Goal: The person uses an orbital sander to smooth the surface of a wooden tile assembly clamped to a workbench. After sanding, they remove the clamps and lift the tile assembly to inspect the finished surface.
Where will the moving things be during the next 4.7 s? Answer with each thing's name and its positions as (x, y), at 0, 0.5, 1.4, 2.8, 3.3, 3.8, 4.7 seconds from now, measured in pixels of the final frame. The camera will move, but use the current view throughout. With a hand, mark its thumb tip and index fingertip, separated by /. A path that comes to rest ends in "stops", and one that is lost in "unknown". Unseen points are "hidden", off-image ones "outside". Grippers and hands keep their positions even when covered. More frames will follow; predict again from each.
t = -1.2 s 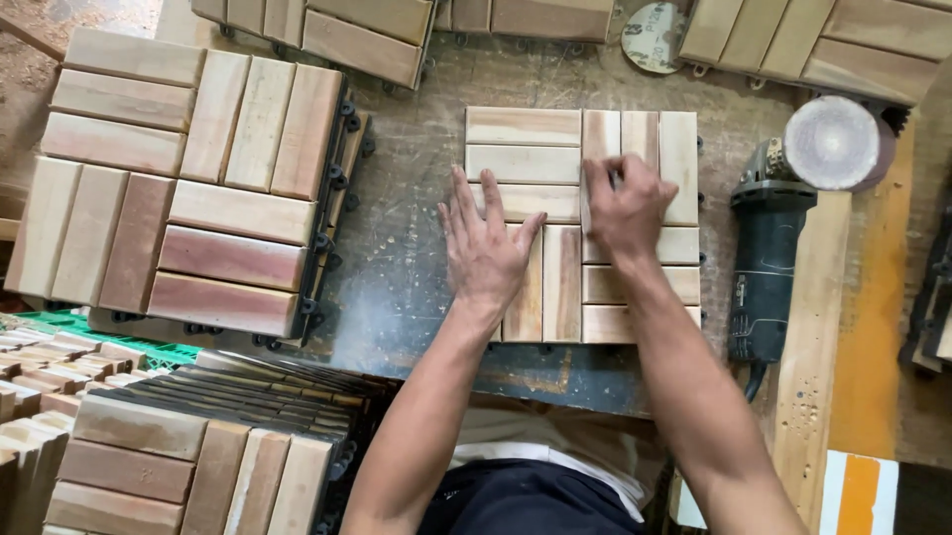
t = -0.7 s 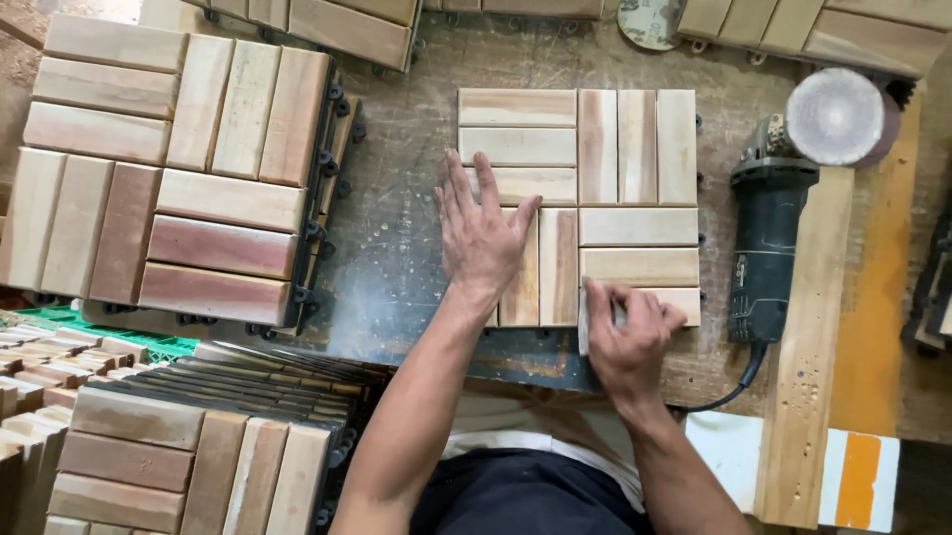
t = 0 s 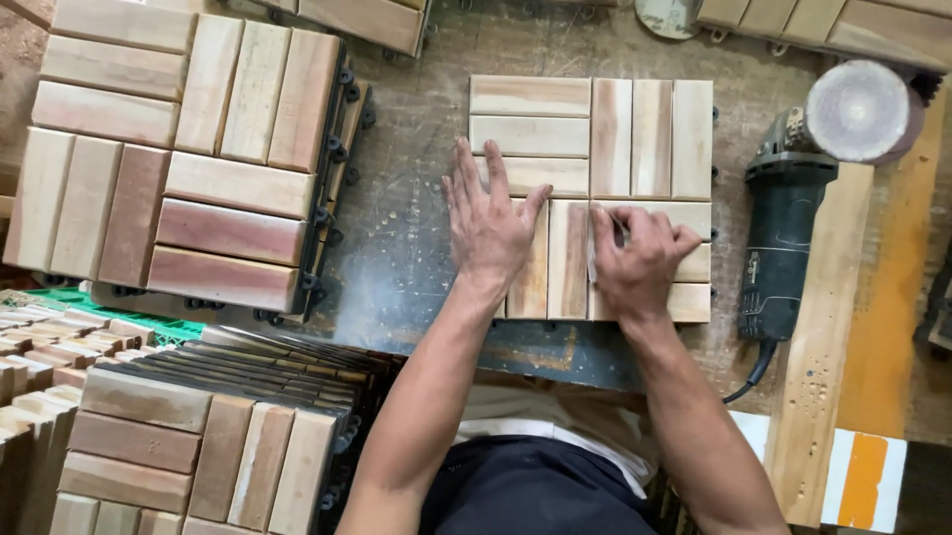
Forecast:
square wooden slat deck tile: (591, 199) (586, 200) (591, 193) (569, 212) (565, 218) (563, 220) (569, 226)
small folded piece of sandpaper: (593, 256) (592, 334) (612, 180) (625, 368) (599, 268) (626, 310) (701, 189)
left hand: (555, 189)/(491, 143) (552, 192)/(492, 147) (554, 181)/(494, 137) (524, 207)/(472, 161) (567, 166)/(530, 112) (565, 167)/(527, 111) (607, 288)/(587, 213)
right hand: (596, 213)/(608, 219) (592, 304)/(605, 306) (596, 157)/(606, 165) (625, 349)/(631, 352) (597, 250)/(603, 251) (600, 295)/(613, 296) (716, 165)/(721, 149)

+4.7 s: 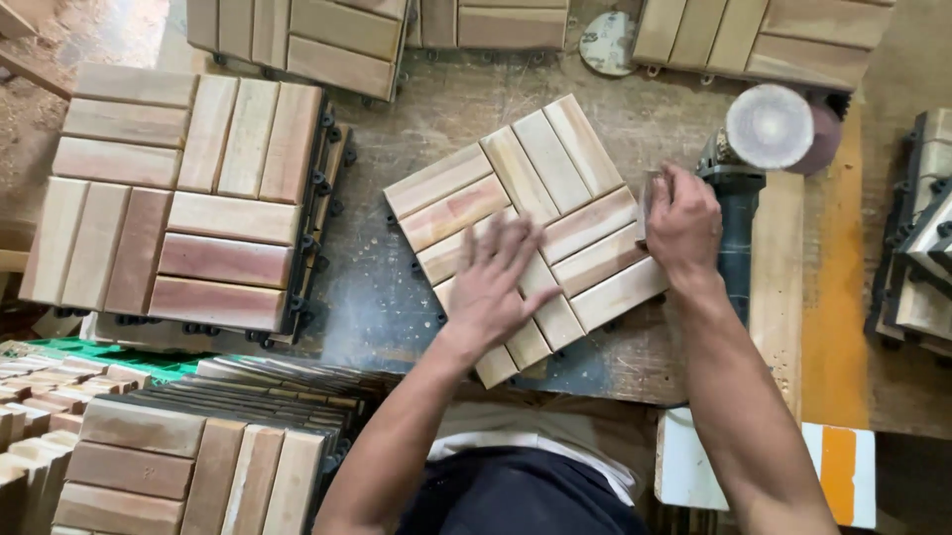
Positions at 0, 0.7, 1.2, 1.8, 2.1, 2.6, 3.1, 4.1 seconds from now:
square wooden slat deck tile: (531, 238) (529, 234) (524, 207) (521, 191) (528, 175) (551, 209) (599, 228) outside
small folded piece of sandpaper: (649, 201) (674, 195) (639, 136) (644, 138) (644, 138) hidden hidden hidden
left hand: (569, 292)/(547, 226) (529, 387)/(441, 296) (481, 336)/(434, 280) (430, 258)/(411, 242) (425, 232)/(420, 216) (460, 291)/(441, 272) (500, 316)/(491, 295) (729, 176)/(693, 93)
right hand: (659, 179)/(663, 165) (601, 191)/(663, 167) (598, 189)/(634, 151) (659, 242)/(665, 220) (666, 219)/(651, 218) (642, 276)/(709, 212) (516, 286)/(520, 201) outside

